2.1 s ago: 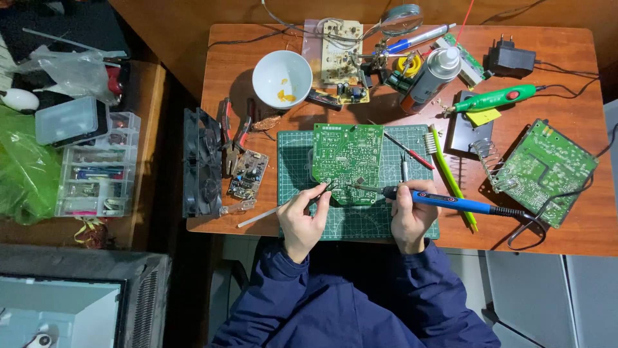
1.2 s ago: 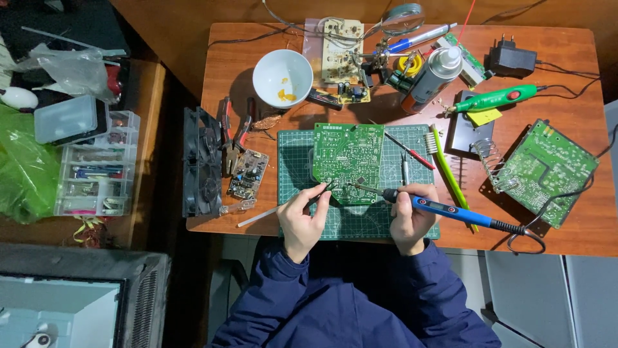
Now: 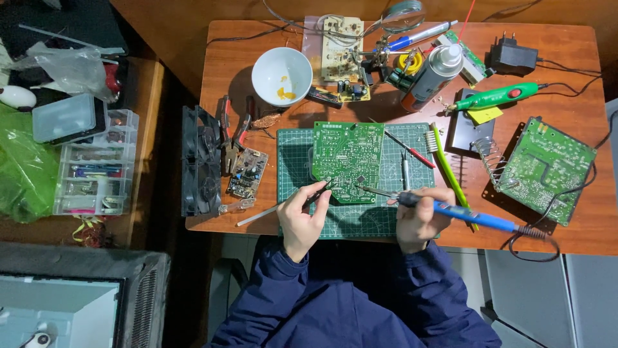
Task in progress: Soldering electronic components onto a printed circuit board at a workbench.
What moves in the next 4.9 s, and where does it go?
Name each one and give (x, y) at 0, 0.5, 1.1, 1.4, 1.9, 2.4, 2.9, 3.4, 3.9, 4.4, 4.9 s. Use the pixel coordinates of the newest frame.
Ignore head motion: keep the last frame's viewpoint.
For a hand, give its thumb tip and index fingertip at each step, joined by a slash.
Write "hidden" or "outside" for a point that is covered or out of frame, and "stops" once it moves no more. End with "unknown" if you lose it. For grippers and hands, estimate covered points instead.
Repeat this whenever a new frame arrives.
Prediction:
blue soldering iron: (454, 212) (430, 221) stops
right hand: (431, 197)/(417, 193) (397, 199)/(399, 195) (393, 199)/(394, 196) stops

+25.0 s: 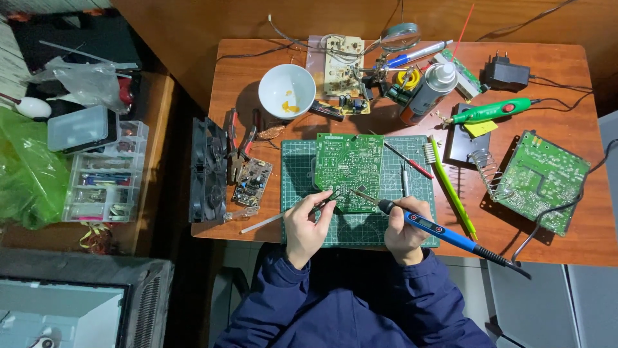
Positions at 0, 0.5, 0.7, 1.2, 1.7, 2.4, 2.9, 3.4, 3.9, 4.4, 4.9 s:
left hand: (333, 202)/(332, 194) (332, 202)/(332, 194) (332, 202)/(332, 194) (333, 202)/(332, 194) (333, 202)/(332, 194) (334, 203)/(333, 194) (332, 202)/(333, 194) (332, 202)/(333, 194) (321, 200)/(328, 207) (325, 200)/(326, 216) (328, 201)/(326, 216)

